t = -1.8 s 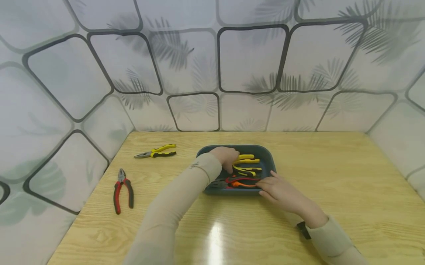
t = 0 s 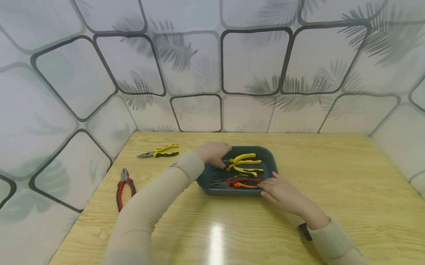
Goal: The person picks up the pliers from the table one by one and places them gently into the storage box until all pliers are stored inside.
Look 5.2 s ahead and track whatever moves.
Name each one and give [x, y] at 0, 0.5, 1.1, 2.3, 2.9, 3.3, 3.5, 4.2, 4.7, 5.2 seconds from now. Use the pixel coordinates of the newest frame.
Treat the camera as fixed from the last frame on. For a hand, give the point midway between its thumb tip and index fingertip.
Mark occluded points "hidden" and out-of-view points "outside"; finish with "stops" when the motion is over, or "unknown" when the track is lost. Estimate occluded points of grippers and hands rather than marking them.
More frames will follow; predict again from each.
left hand: [228, 158] [213, 153] [184, 151] [165, 164] [162, 171] [161, 167] [163, 162] [165, 151] [169, 151] [172, 151]

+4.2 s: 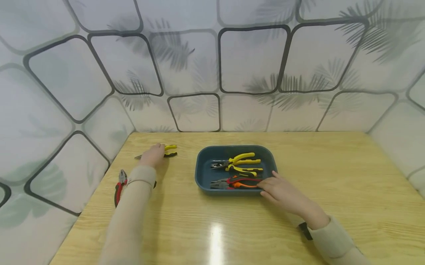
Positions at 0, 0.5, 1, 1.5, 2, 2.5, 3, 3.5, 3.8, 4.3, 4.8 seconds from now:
yellow and black needle-nose pliers: [162, 152] [164, 152] [164, 152] [165, 153] [168, 157] [169, 157] [173, 151] [191, 146] [204, 145] [222, 147] [231, 151]
left hand: [164, 152] [168, 151] [170, 152] [173, 154] [175, 159] [175, 161] [180, 154] [200, 148] [213, 147] [229, 150] [238, 154]

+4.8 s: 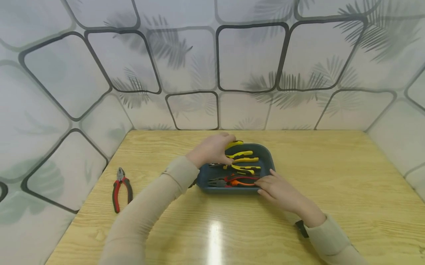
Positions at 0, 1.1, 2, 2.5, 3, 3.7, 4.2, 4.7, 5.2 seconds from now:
yellow and black needle-nose pliers: [228, 149] [239, 154] [243, 155] [241, 155] [233, 155] stops
left hand: [235, 152] [245, 157] [245, 161] [243, 161] [238, 159] [208, 153] [164, 162] [131, 173] [124, 175]

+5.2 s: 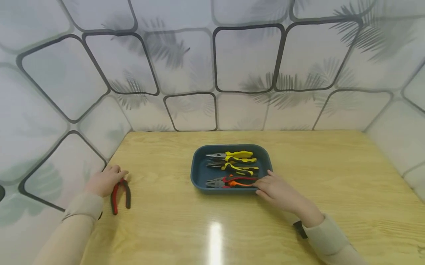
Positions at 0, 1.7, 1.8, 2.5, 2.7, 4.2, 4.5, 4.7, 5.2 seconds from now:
red and black cutting pliers: [120, 188] [139, 183] [142, 183] [152, 179] [153, 179] [176, 164] [202, 160] [214, 159] [233, 162]
left hand: [123, 177] [138, 185] [140, 185] [153, 182] [157, 181] [182, 167] [206, 161] [217, 160] [234, 164]

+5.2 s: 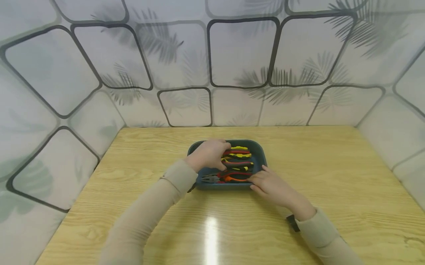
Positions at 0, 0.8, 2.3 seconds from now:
red and black cutting pliers: [227, 158] [228, 167] hidden

